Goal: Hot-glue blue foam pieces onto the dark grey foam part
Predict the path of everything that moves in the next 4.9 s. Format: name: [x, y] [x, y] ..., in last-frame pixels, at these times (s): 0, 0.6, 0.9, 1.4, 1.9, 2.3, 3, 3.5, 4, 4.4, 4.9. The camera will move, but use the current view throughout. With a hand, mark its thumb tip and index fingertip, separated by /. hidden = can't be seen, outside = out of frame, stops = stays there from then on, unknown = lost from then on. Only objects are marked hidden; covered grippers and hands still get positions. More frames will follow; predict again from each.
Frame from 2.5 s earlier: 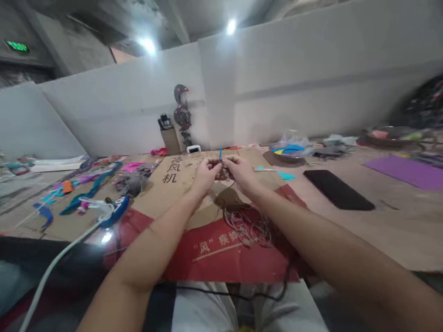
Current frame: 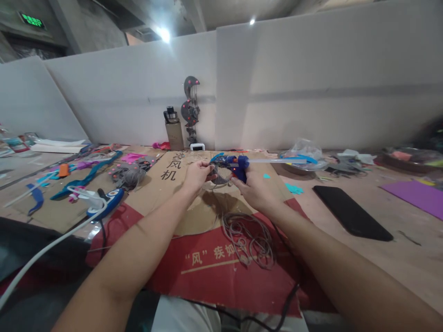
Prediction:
blue foam crescent wrapped in grey yarn: [215, 171] [213, 169] [214, 167] [217, 168] [226, 169] [226, 169] [226, 170] [231, 172] [232, 173] stops
blue hot glue gun: [237, 165] [238, 164] [240, 164] [247, 174] [260, 178] stops
left hand: [214, 165]/[212, 167] [213, 164]/[211, 164] [213, 163]/[211, 163] [216, 165]/[213, 165] [224, 169]/[223, 168] [225, 168]/[222, 166] [221, 165]/[222, 166] [225, 167]/[226, 168] stops
right hand: [230, 175]/[229, 164] [232, 174]/[232, 166] [235, 173]/[234, 165] [246, 181]/[254, 181] [219, 180]/[228, 171] [230, 175]/[230, 177] [233, 176]/[233, 179] [239, 171]/[242, 170] [236, 168]/[238, 172] [237, 171]/[240, 172] [236, 172]/[242, 173]

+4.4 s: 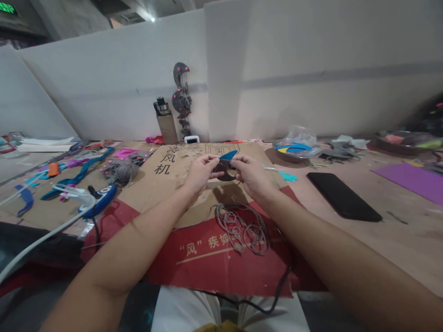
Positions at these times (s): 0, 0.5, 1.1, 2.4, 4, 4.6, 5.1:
blue foam crescent wrapped in grey yarn: [225, 165] [224, 167] [223, 167] [211, 162] [208, 158] [207, 160] [205, 162]
blue hot glue gun: [252, 167] [252, 167] [252, 167] [252, 167] [240, 168] [236, 154] [230, 152]
left hand: [219, 159]/[220, 160] [218, 160]/[220, 161] [219, 160]/[220, 162] [214, 158]/[213, 156] [208, 156]/[207, 157] [208, 159]/[207, 159] [206, 159]/[205, 162]
right hand: [229, 161]/[233, 162] [228, 163]/[235, 164] [227, 163]/[234, 165] [222, 164]/[219, 163] [242, 177]/[247, 177] [236, 162]/[240, 159] [224, 166]/[225, 158]

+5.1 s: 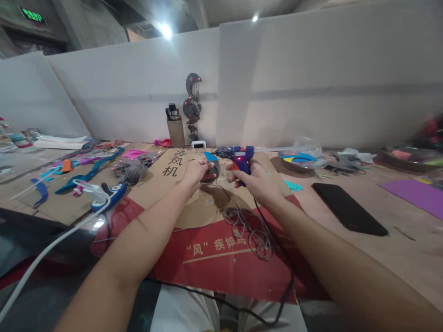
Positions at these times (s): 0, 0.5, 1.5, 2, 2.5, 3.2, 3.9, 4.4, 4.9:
blue foam crescent wrapped in grey yarn: [213, 166] [213, 167] [212, 166] [211, 164] [217, 165] [226, 165] [229, 167] stops
blue hot glue gun: [239, 158] [238, 159] [236, 162] [238, 161] [251, 163] [262, 171] stops
left hand: [214, 163]/[213, 166] [215, 163]/[213, 165] [213, 163]/[213, 165] [213, 161]/[211, 163] [219, 163]/[217, 164] [229, 167]/[228, 167] stops

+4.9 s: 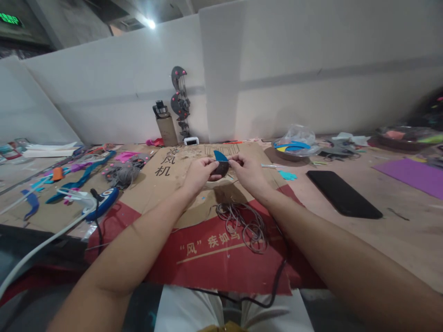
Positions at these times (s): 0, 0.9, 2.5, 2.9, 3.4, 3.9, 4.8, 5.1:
right hand: [229, 160]/[226, 162] [228, 167]/[236, 166] [223, 161]/[228, 167] [223, 160]/[229, 165] [225, 160]/[229, 164] [218, 163]/[223, 167] [223, 164]/[222, 166] [221, 167]/[217, 169]

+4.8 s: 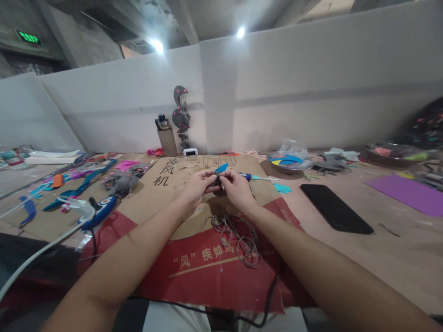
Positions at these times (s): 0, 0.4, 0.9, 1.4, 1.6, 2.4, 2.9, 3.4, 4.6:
blue foam crescent wrapped in grey yarn: [219, 176] [217, 176] [205, 172] [204, 173] [205, 174] [204, 179] [204, 182] [202, 179] [201, 177]
blue hot glue gun: [246, 177] [246, 177] [239, 178] [240, 155] [227, 160] [223, 169] [222, 171] [223, 169] [224, 168]
left hand: [220, 176]/[219, 174] [216, 174]/[215, 174] [203, 168]/[203, 167] [204, 170]/[204, 169] [204, 170]/[204, 170] [205, 171]/[205, 172] [206, 171]/[205, 173] [205, 169]/[204, 171] [205, 168]/[203, 170]
right hand: [220, 176]/[219, 178] [218, 179]/[215, 180] [239, 187]/[245, 186] [238, 172]/[237, 167] [222, 173]/[222, 168] [221, 176]/[219, 167] stops

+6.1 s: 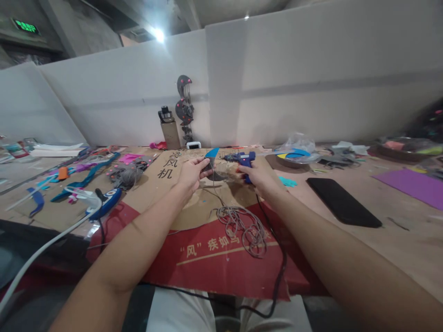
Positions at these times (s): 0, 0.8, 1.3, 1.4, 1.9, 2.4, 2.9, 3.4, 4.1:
blue foam crescent wrapped in grey yarn: [211, 163] [205, 163] [206, 162] [206, 162] [208, 163] [215, 163] [221, 164] [221, 167] [223, 169]
blue hot glue gun: [243, 162] [234, 156] [234, 156] [235, 156] [236, 161] hidden hidden hidden hidden
left hand: [209, 159]/[209, 160] [204, 159]/[204, 159] [204, 158]/[205, 158] [204, 158]/[205, 158] [207, 158]/[207, 158] [215, 161]/[215, 161] stops
right hand: [237, 167]/[239, 166] [228, 165]/[228, 165] [229, 165]/[226, 158] [229, 165]/[227, 157] [232, 169]/[232, 169] [221, 171]/[228, 170] [221, 164]/[226, 167] [223, 165]/[225, 169] [230, 162]/[229, 167]

